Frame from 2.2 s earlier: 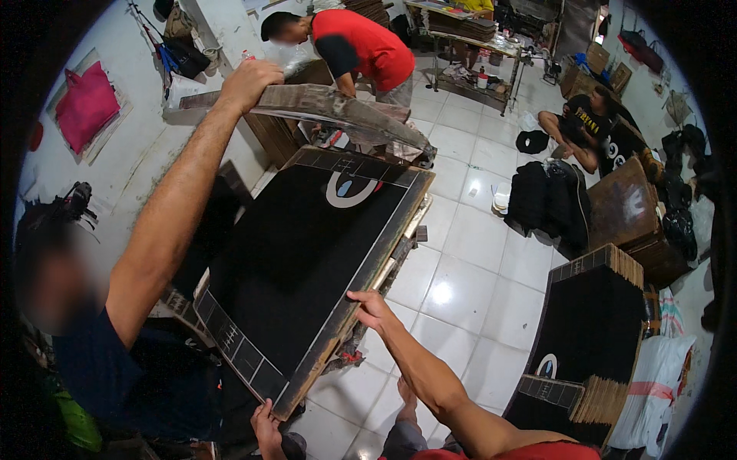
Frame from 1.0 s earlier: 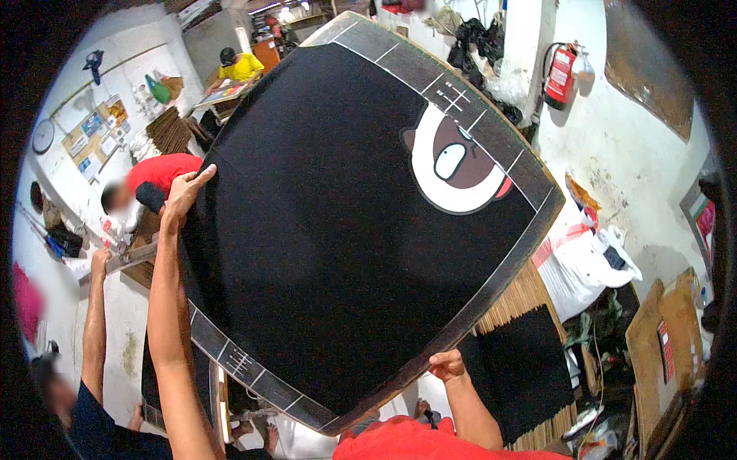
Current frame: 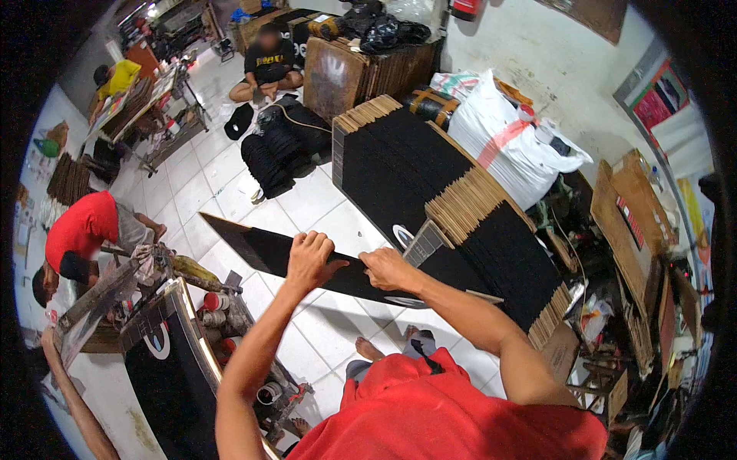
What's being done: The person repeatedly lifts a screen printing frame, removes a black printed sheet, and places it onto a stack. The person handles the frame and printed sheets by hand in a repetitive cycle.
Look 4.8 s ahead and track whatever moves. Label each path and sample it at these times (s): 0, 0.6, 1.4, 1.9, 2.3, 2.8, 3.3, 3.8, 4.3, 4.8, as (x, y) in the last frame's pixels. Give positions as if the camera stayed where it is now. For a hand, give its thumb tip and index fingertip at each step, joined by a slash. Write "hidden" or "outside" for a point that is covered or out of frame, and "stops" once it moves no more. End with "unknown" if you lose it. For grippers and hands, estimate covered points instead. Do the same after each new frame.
board with black printed fabric: (340, 274) (396, 244) (375, 204) stops
left hand: (348, 262)/(330, 247) (353, 372)/(349, 377) (374, 366)/(376, 371) (375, 364)/(376, 368) (370, 365)/(370, 370) (341, 343)/(341, 348) (337, 417)/(339, 419) (357, 398)/(358, 401) (338, 431)/(341, 434) (294, 454)/(297, 456)
right hand: (372, 270)/(372, 263) (404, 233)/(407, 230) (380, 185)/(383, 184) (381, 180)/(384, 178) (379, 178)/(382, 174) (408, 266)/(412, 255) (436, 326)/(441, 318) (417, 311)/(419, 307) (434, 324)/(440, 327) (359, 341)/(361, 335)

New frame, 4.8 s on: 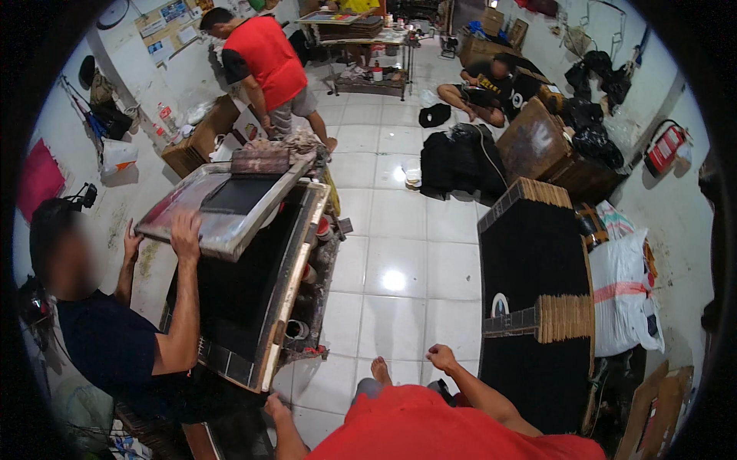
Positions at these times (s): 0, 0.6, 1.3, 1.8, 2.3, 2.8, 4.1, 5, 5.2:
board with black printed fabric: (242, 287) (242, 274) (372, 301) (503, 263) (523, 305) (488, 375) (502, 376) (502, 386) (503, 382)
left hand: (277, 392)/(275, 395) (236, 392)/(238, 395) (266, 340)/(251, 334) (390, 145)/(364, 152) (544, 264)/(520, 259) (516, 408)/(520, 395) (396, 421)/(386, 411) (390, 429)/(380, 423) (387, 431)/(376, 426)
right hand: (424, 354)/(428, 352) (273, 284)/(273, 283) (449, 358)/(446, 340) (535, 418)/(541, 395) (453, 424)/(453, 418) (515, 416)/(518, 409) (510, 403)/(511, 401) (518, 402)/(521, 401) (519, 400)/(522, 399)

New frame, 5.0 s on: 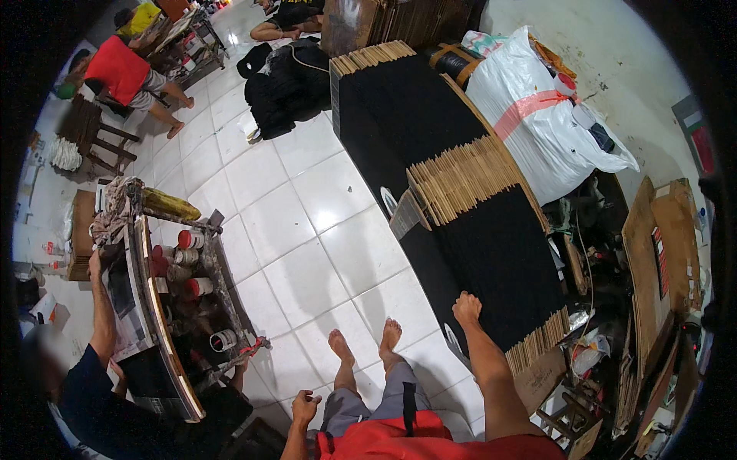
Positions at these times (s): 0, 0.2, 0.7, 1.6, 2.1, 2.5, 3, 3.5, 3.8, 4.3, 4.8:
board with black printed fabric: (435, 287) (436, 282) (436, 286) (433, 273) stops
board with black printed fabric: (144, 339) (144, 339) (144, 339) (144, 339) (144, 339) (144, 339) (144, 339) (132, 336) (126, 338) (165, 301) (187, 147)
left hand: (320, 398)/(310, 394) (320, 401)/(310, 398) (324, 388)/(315, 385) (306, 420)/(308, 424) (241, 404)/(244, 404) (240, 406)/(245, 409) (228, 412)/(236, 415) (188, 424)/(191, 426) (182, 426)/(188, 428) (149, 384)/(145, 387) (51, 175)/(49, 182)
right hand: (460, 302)/(464, 299) (461, 299)/(464, 296) (457, 292)/(465, 286) (407, 318)/(412, 317) (345, 321)/(349, 324) (334, 315)/(337, 316) (334, 308)/(337, 309) (162, 336)/(168, 332) (145, 326)/(144, 325) (224, 326)/(217, 308) (349, 317)/(330, 291)

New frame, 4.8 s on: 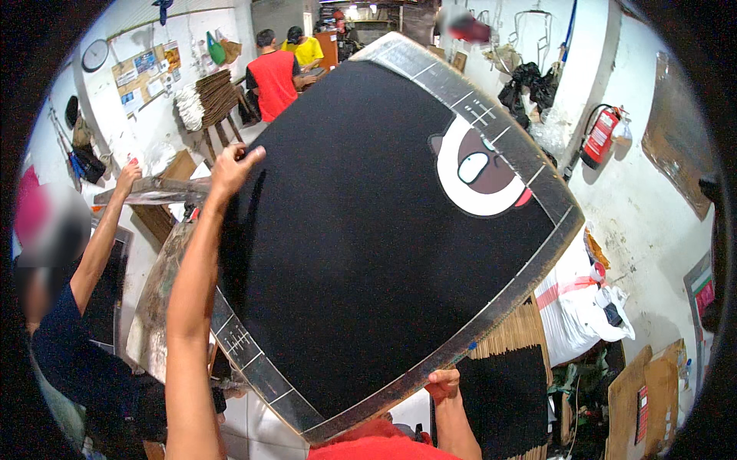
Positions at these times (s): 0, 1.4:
board with black printed fabric: (374, 236) (371, 306)
left hand: (261, 154)/(242, 149) (342, 317)/(342, 301)
right hand: (434, 377)/(431, 359) (398, 314)/(405, 312)

